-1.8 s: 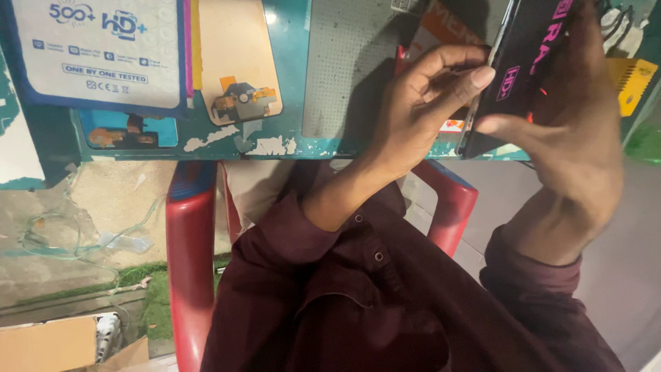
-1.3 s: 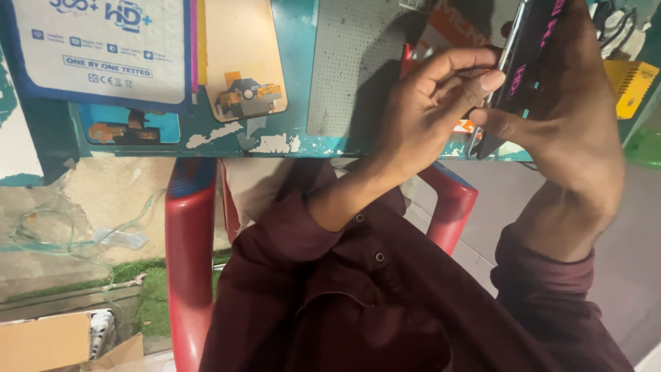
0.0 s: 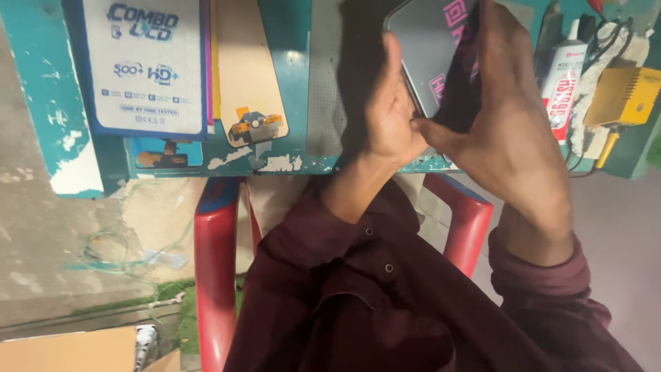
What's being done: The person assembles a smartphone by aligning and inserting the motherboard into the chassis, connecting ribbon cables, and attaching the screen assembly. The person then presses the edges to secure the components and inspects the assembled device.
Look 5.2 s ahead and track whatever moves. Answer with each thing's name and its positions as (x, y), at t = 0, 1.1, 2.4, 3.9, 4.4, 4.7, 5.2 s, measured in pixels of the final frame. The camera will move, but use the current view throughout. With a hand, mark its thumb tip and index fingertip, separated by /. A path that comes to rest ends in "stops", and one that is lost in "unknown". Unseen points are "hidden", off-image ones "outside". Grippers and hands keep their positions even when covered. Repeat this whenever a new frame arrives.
black phone screen assembly with pink lettering: (442, 57) (483, 81) (488, 59) (462, 76) (460, 73) (463, 77) (461, 79)
silver phone chassis frame: (410, 77) (492, 80) (474, 64) hidden hidden hidden hidden
left hand: (386, 48)/(444, 44) (393, 23)/(485, 12) (374, 17)/outside (376, 18)/(484, 20) (368, 18)/(472, 9) (379, 12)/outside (383, 9)/outside
right hand: (418, 130)/outside (512, 143)/(518, 121) (497, 165)/(518, 133) (483, 135)/(490, 117) (487, 130)/(496, 112) (485, 140)/(495, 124) (483, 142)/(492, 124)

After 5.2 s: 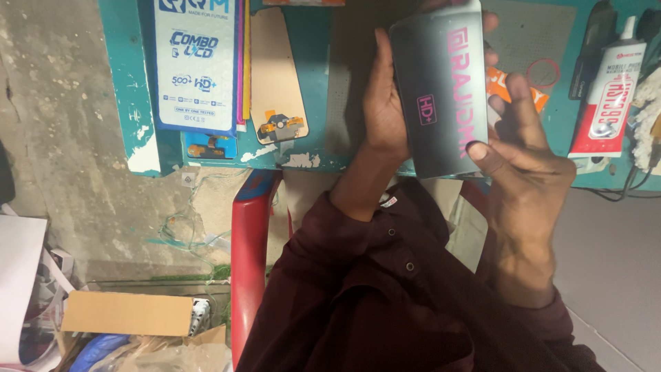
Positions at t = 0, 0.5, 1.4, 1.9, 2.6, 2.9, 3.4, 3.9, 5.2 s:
black phone screen assembly with pink lettering: (440, 89) (443, 88) (472, 91) (573, 86) (476, 95) (474, 90) (475, 84) (463, 107) (463, 107)
silver phone chassis frame: hidden hidden (414, 84) (431, 85) (359, 90) (366, 96) (391, 97) (426, 104) (444, 116)
left hand: (374, 30)/(450, 12) (373, 35)/(455, 24) (371, 38)/(436, 34) (364, 31)/(444, 17) (282, 60)/(344, 29) (290, 66)/(353, 40) (307, 68)/(386, 40) (315, 96)/(411, 42) (350, 113)/(450, 50)
right hand: (474, 149)/(483, 131) (480, 146)/(491, 129) (509, 152)/(511, 137) (593, 155)/(584, 121) (514, 141)/(525, 119) (512, 128)/(522, 110) (525, 116)/(545, 104) (414, 187)/(419, 150) (432, 161)/(425, 142)

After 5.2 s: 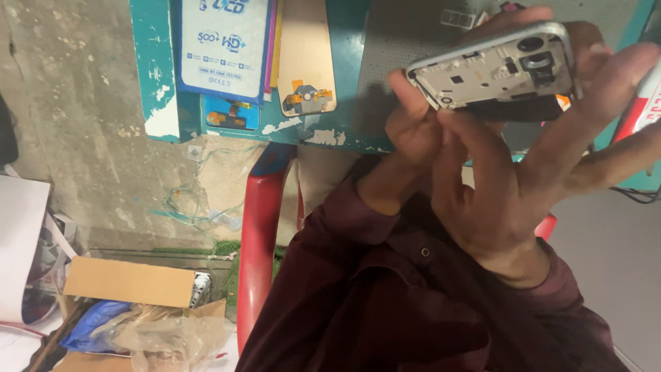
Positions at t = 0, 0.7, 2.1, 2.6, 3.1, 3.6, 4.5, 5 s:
black phone screen assembly with pink lettering: (525, 82) (525, 82) (525, 82) (525, 82) (525, 82) (506, 77) (522, 78) (601, 109)
silver phone chassis frame: (496, 93) (490, 90) (466, 76) (456, 83) (425, 72) (385, 80) (389, 76) (399, 80)
left hand: (390, 83)/(514, 17) (377, 76)/(504, 28) (359, 42)/(493, 12) (343, 54)/(469, 23) (322, 53)/(438, 12) (294, 63)/(368, 31) (302, 57)/(372, 28) (311, 59)/(384, 20)
right hand: (473, 144)/(468, 121) (471, 138)/(467, 120) (429, 130)/(437, 112) (434, 118)/(431, 114) (500, 156)/(517, 141) (504, 104)/(547, 59) (539, 91)/(552, 65) (617, 118)/(583, 97)

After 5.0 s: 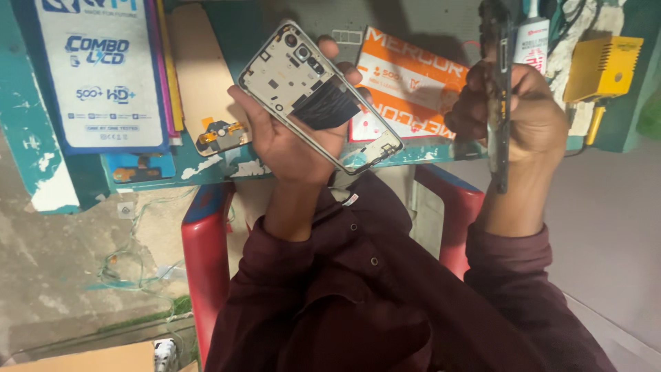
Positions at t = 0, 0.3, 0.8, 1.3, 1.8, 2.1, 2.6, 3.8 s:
black phone screen assembly with pink lettering: (501, 95) (499, 94) (490, 95) (512, 82) (515, 76) (507, 78) (508, 79) (501, 85)
silver phone chassis frame: (320, 98) (327, 98) (365, 91) (402, 85) (413, 89) (408, 86) (417, 79) (400, 70)
left hand: (227, 93)/(291, 45) (236, 90)/(303, 49) (290, 69)/(362, 39) (348, 52)/(382, 43) (380, 49)/(393, 32) (383, 35)/(391, 25) (405, 42)/(402, 24) (469, 122)/(464, 101)
right hand: (515, 101)/(484, 87) (509, 102)/(485, 98) (512, 102)/(477, 96) (521, 95)/(507, 76) (523, 86)/(515, 67) (516, 84)/(509, 64) (516, 89)/(504, 66) (507, 107)/(492, 84)

